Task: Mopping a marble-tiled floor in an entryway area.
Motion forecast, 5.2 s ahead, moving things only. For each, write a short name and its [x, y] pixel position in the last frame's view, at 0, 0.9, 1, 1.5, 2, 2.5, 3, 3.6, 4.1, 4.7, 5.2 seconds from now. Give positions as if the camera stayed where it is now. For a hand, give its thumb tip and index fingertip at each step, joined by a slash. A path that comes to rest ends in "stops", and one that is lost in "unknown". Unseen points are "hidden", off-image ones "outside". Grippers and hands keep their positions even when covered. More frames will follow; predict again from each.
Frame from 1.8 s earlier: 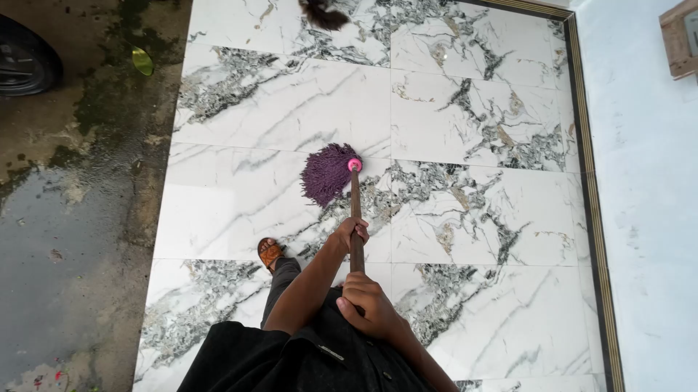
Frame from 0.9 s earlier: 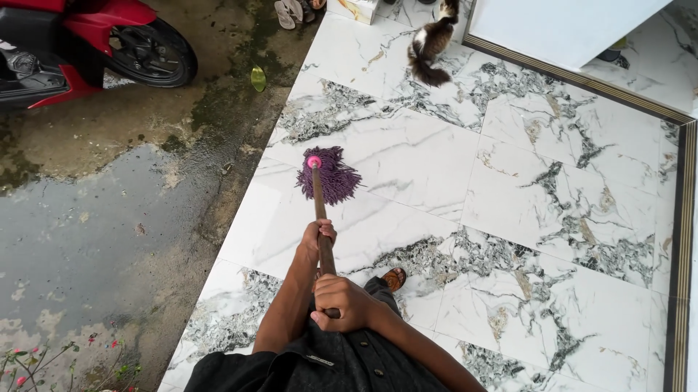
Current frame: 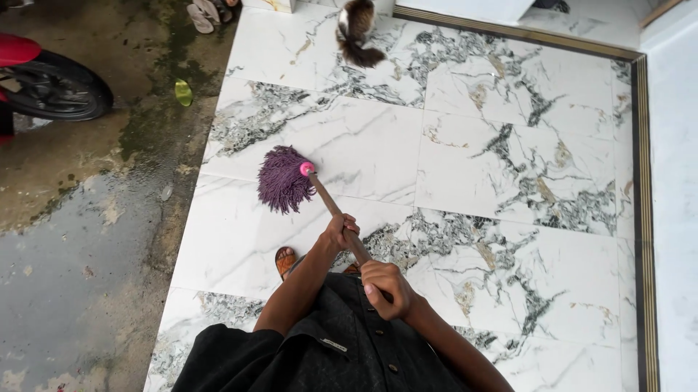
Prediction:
purple string mop with wooden handle: [327, 200] [359, 150] [343, 138] [249, 108] [239, 102] [343, 90] [414, 74] [333, 17] [241, 3] outside outside
left hand: [354, 217]/[345, 221] [364, 180]/[354, 181] [350, 169]/[340, 171] [276, 144]/[267, 149] [269, 131]/[265, 142] [373, 125]/[365, 131] [424, 121]/[416, 122] [348, 69]/[339, 71] [268, 52]/[265, 58] [288, 31]/[284, 36] [370, 17]/[362, 19]
right hand: [365, 286]/[376, 293] [273, 198]/[294, 205] [253, 186]/[273, 192] [209, 174]/[228, 174] [273, 150]/[292, 152] [402, 126]/[410, 139] [395, 107]/[405, 114] [286, 34]/[304, 44] [253, 20]/[268, 18] outside outside

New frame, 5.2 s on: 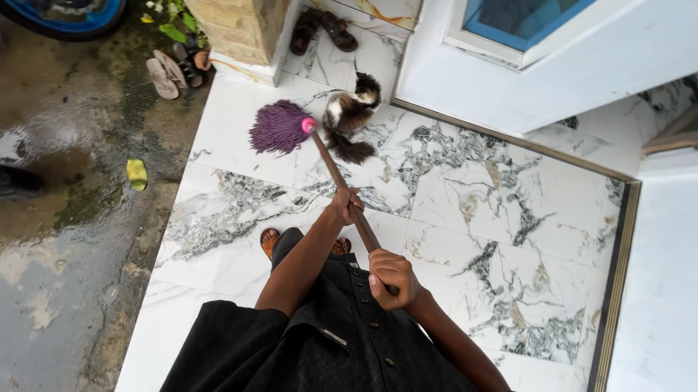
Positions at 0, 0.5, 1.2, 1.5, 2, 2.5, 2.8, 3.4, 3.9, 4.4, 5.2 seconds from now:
purple string mop with wooden handle: [333, 169] [338, 156] [198, 123] [172, 115] [268, 110] [400, 124] [404, 121] [232, 92] [144, 96] [212, 113] [266, 211]
left hand: [359, 187]/[349, 194] [359, 180]/[350, 184] [245, 144]/[238, 155] [222, 132]/[215, 143] [304, 142]/[297, 149] [413, 161]/[408, 164] [411, 159]/[403, 162] [267, 123]/[259, 130] [195, 126]/[191, 143] [243, 139]/[245, 156] [282, 209]/[295, 219]
right hand: [374, 275]/[385, 287] [338, 249]/[348, 260] [183, 221]/[205, 219] [178, 199]/[201, 198] [334, 186]/[343, 193] [447, 198]/[449, 213] [369, 185]/[384, 197] [153, 166]/[179, 169] [165, 189]/[188, 182] [291, 185]/[307, 170] [407, 269]/[410, 250]

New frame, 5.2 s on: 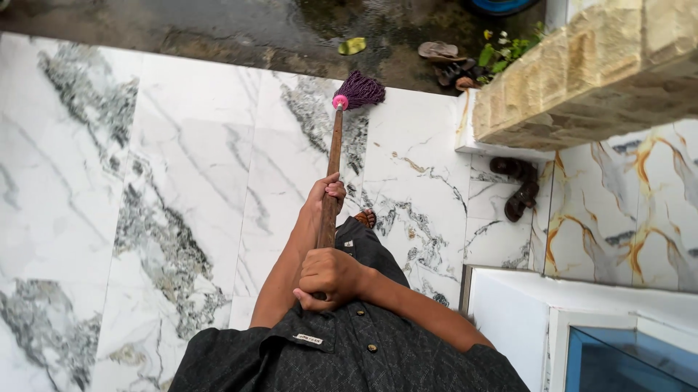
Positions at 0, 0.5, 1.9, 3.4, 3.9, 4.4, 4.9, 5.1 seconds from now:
purple string mop with wooden handle: [335, 152] [216, 242] [300, 113] [191, 241] [242, 195] [304, 233] [329, 217] [339, 163]
left hand: [337, 170]/[329, 184] [253, 233]/[253, 249] [338, 119]/[334, 134] [229, 217]/[236, 230] [268, 180]/[274, 192] [316, 209]/[325, 217] [335, 191]/[344, 200] [349, 148]/[356, 158]
right hand: [299, 292]/[319, 292] [252, 373]/[273, 359] [372, 218]/[395, 206] [259, 337]/[278, 315] [340, 217]/[347, 204] [421, 234]/[422, 218] [447, 183]/[450, 169] [467, 122]/[473, 111]

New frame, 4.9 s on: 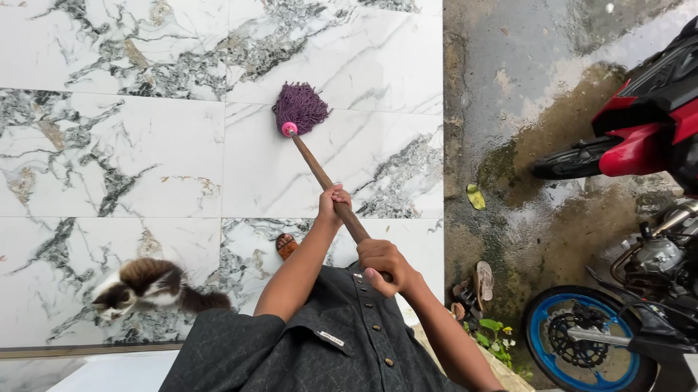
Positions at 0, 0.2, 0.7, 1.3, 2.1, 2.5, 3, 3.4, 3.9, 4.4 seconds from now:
purple string mop with wooden handle: [316, 170] [371, 175] [478, 205] [438, 199] [263, 156] [324, 114] [413, 90] [417, 79] [311, 38] [235, 20]
left hand: [341, 183]/[333, 193] [386, 193]/[376, 201] [474, 230]/[464, 229] [433, 216]/[421, 220] [291, 176]/[281, 186] [350, 143]/[340, 149] [423, 134]/[412, 136] [421, 126]/[412, 126] [331, 86]/[321, 92] [276, 71]/[266, 79]
right hand: [368, 271]/[382, 275] [433, 284]/[445, 290] [517, 307]/[519, 314] [436, 304]/[454, 308] [315, 246]/[334, 243] [404, 180]/[414, 190] [457, 163]/[463, 173] [407, 138]/[418, 141] [287, 79]/[306, 82] [293, 28]/[308, 43]

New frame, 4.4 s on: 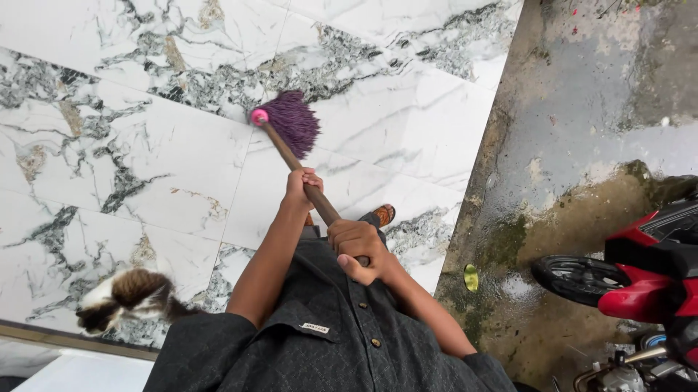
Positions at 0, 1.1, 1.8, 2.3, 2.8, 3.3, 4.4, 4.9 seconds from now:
purple string mop with wooden handle: [287, 154] [518, 165] [470, 123] [349, 69] [337, 99] [475, 145] [484, 87] [404, 27]
left hand: [313, 169]/[302, 178] [501, 200]/[491, 198] [452, 158]/[441, 155] [353, 110]/[342, 114] [354, 133]/[343, 140] [467, 174]/[456, 176] [457, 132]/[445, 134] [393, 88]/[382, 92]
right hand: [342, 256]/[353, 261] [565, 269]/[564, 279] [438, 203]/[456, 212] [335, 184]/[353, 186] [401, 196]/[422, 201] [568, 244]/[576, 254] [481, 146]/[504, 158] [454, 96]/[478, 103]

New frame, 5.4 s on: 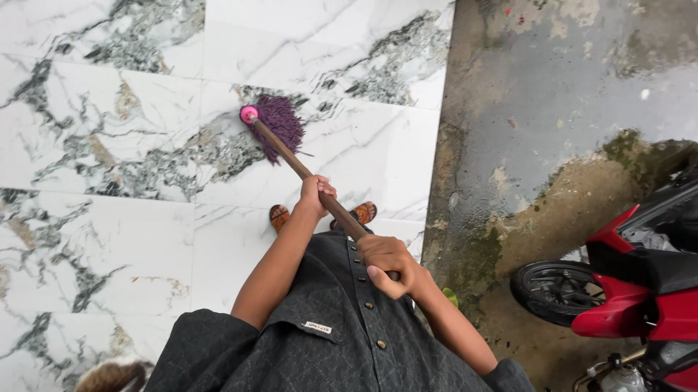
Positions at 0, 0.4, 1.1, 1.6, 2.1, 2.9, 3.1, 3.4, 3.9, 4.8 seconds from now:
purple string mop with wooden handle: [292, 160] [395, 150] [420, 98] [289, 49] [237, 10] outside [467, 2] [466, 0] outside outside
left hand: [326, 176]/[315, 183] [409, 178]/[396, 181] [412, 135]/[401, 134] [308, 96]/[294, 102] [267, 60]/[255, 67] [425, 64]/[415, 64] [455, 71]/[443, 67] [452, 71]/[438, 67] [347, 9]/[331, 14] outside
right hand: [372, 266]/[391, 273] [474, 273]/[485, 283] [342, 178]/[357, 185] [201, 147]/[226, 150] [264, 81]/[291, 91] [476, 73]/[491, 85] [462, 62]/[481, 75] [419, 37]/[435, 49] outside outside

